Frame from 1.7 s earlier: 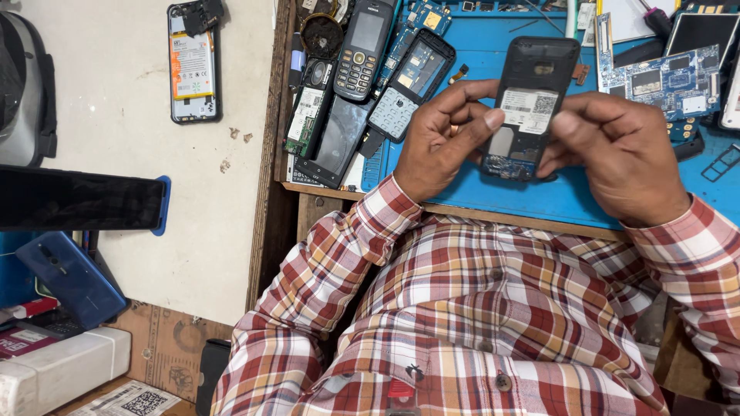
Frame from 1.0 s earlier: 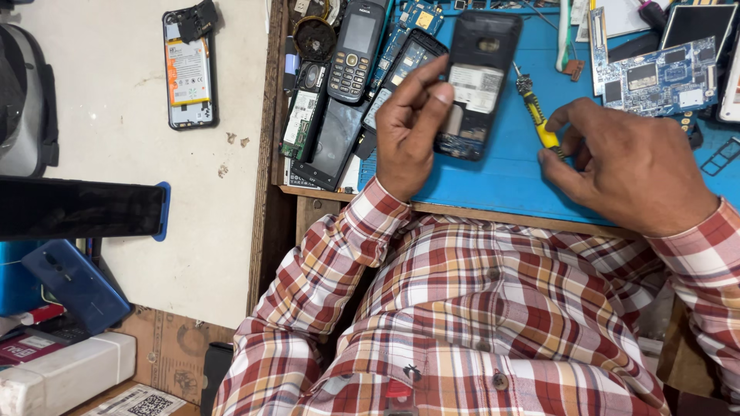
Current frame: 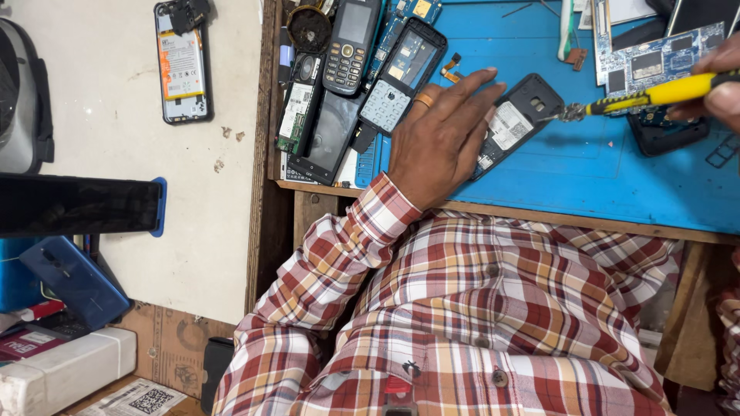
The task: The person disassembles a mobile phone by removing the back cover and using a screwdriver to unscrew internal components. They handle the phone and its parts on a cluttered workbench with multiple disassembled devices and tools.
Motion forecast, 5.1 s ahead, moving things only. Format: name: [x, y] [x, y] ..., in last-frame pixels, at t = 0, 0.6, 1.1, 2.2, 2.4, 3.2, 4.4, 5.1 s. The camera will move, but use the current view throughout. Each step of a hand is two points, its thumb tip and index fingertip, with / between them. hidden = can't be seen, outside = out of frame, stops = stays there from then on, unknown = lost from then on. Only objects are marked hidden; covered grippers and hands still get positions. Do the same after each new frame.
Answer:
black phone with open back and white label: [509, 126] [507, 125] [507, 125] [507, 125] [507, 125] [511, 124] [519, 110] [517, 109]
yellow and black screwdriver: [679, 90] [640, 86] [695, 59] [644, 110] [640, 123] [623, 111] [597, 121] [578, 130]
left hand: [488, 116]/[500, 86] [515, 150]/[523, 108] [484, 111]/[487, 120] [486, 120]/[487, 146] [485, 114]/[488, 143] [502, 179]/[501, 84] [498, 148]/[501, 78] [496, 149]/[501, 82]
right hand: [696, 87]/[685, 68] [677, 79]/[662, 53] [710, 70]/[688, 51] [677, 121]/[680, 97] [663, 128]/[680, 115] [636, 109]/[656, 85] [615, 122]/[637, 95] [589, 135]/[610, 103]

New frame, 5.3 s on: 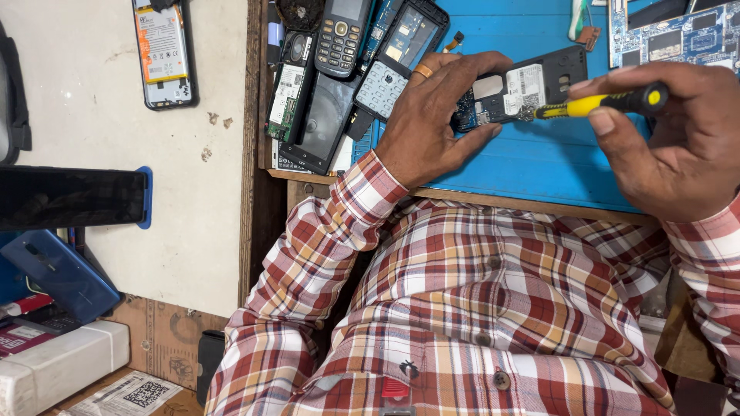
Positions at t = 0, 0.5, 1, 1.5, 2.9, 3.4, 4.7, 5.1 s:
yellow and black screwdriver: [585, 106] [560, 78] [559, 71] [630, 53] [699, 72] [697, 74] [588, 75] [581, 81]
left hand: [497, 132]/[501, 62] [498, 130]/[500, 60] [496, 128]/[500, 68] [509, 137]/[496, 111] [498, 111]/[517, 138] [499, 113]/[518, 138] [497, 134]/[505, 52] [492, 133]/[501, 56]
right hand: [594, 109]/[620, 70] [548, 99]/[584, 37] [546, 92]/[592, 31] [592, 75]/[591, 60] [643, 93]/[648, 78] [639, 95]/[639, 82] [571, 95]/[633, 24] [562, 96]/[628, 36]

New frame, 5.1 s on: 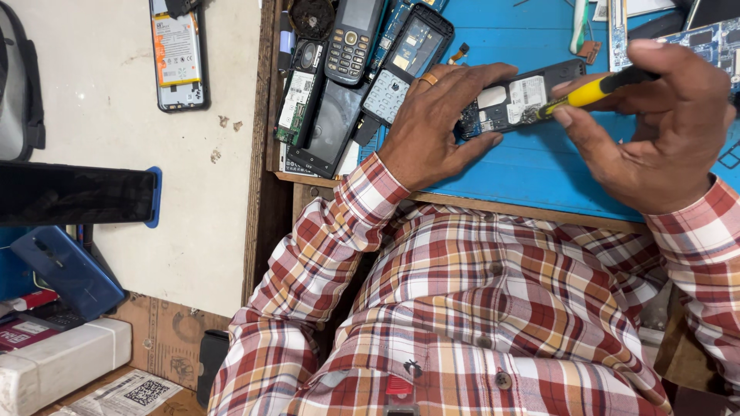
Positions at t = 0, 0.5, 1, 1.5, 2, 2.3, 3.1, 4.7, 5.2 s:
black phone with open back and white label: [521, 101] [522, 102] [522, 102] [521, 101] [520, 111] [512, 120] [535, 89] stops
yellow and black screwdriver: [586, 94] [573, 108] [579, 105] [573, 101] [589, 96] [587, 96] [612, 63] [707, 26] [670, 29]
left hand: [499, 142]/[508, 69] [499, 142]/[507, 72] [499, 142]/[507, 72] [502, 140]/[507, 75] [508, 159]/[502, 126] [506, 153]/[500, 143] [525, 110]/[544, 85] unknown
right hand: [568, 108]/[631, 52] [557, 125]/[602, 73] [562, 119]/[615, 65] [553, 119]/[600, 65] [569, 114]/[638, 39] [571, 120]/[640, 39] [590, 87]/outside [683, 44]/outside [656, 45]/outside

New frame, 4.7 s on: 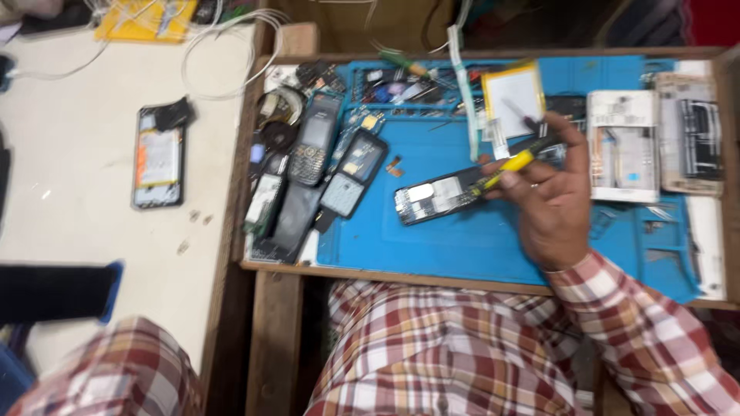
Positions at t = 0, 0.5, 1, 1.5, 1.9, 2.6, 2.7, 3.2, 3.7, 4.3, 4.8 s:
yellow and black screwdriver: [517, 162] [503, 162] [499, 170] [495, 172] [496, 171] [498, 170] [500, 169] [497, 169] [492, 175] stops
left hand: [78, 134]/[28, 102] [428, 172]/[428, 150] [438, 216]/[440, 196] [436, 218]/[436, 202] [431, 214]/[435, 204] [426, 209]/[435, 202] [425, 207]/[435, 203] [434, 217]/[437, 208] [435, 215]/[439, 199] [439, 220]/[438, 205] [428, 210]/[429, 205]
right hand: [507, 172]/[551, 111] [496, 171]/[524, 119] [490, 180]/[520, 133] [488, 182]/[516, 134] [487, 182]/[516, 135] [490, 181]/[519, 135] [492, 179]/[520, 133] [489, 179]/[516, 134] [484, 185]/[512, 140] stops

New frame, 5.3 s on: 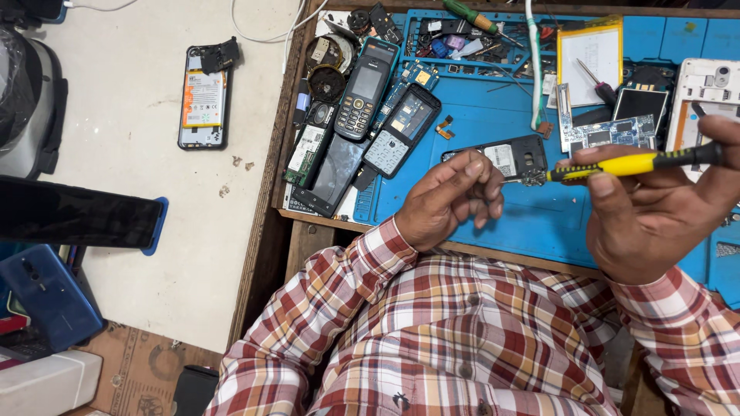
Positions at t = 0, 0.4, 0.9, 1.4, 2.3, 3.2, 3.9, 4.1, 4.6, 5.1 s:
yellow and black screwdriver: [626, 165] [601, 172] [582, 199] [588, 167] [545, 167] [531, 169] [518, 165] [520, 163] stops
left hand: [473, 161]/[487, 183] [478, 167]/[497, 186] [475, 166]/[491, 185] [456, 148]/[478, 152] [472, 197]/[480, 142] stops
right hand: [598, 172]/[688, 133] [574, 177]/[662, 147] [555, 202]/[638, 185] [566, 176]/[640, 136] [532, 175]/[580, 125] [518, 178]/[553, 133] [496, 189]/[520, 135] [493, 185]/[525, 133] [492, 178]/[530, 136] [501, 189]/[531, 141]

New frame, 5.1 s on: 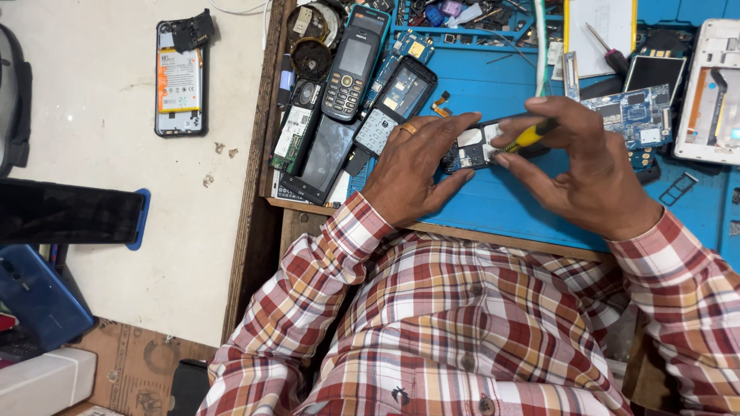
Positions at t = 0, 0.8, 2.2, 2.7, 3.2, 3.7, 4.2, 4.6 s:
yellow and black screwdriver: [527, 138] [524, 148] [617, 107] [585, 124] [568, 128] [577, 128] [576, 134] [572, 140]
left hand: [469, 176]/[475, 114] [472, 176]/[473, 111] [474, 181]/[474, 114] [493, 192]/[491, 179] [487, 172]/[490, 164] [480, 168]/[495, 144] [497, 189]/[496, 171] [494, 186]/[488, 177]
right hand: [501, 166]/[535, 112] [490, 153]/[536, 112] [565, 123]/[664, 63] [535, 142]/[623, 75] [543, 135]/[608, 75] [544, 129]/[611, 89] [542, 136]/[618, 95] [537, 141]/[616, 100]

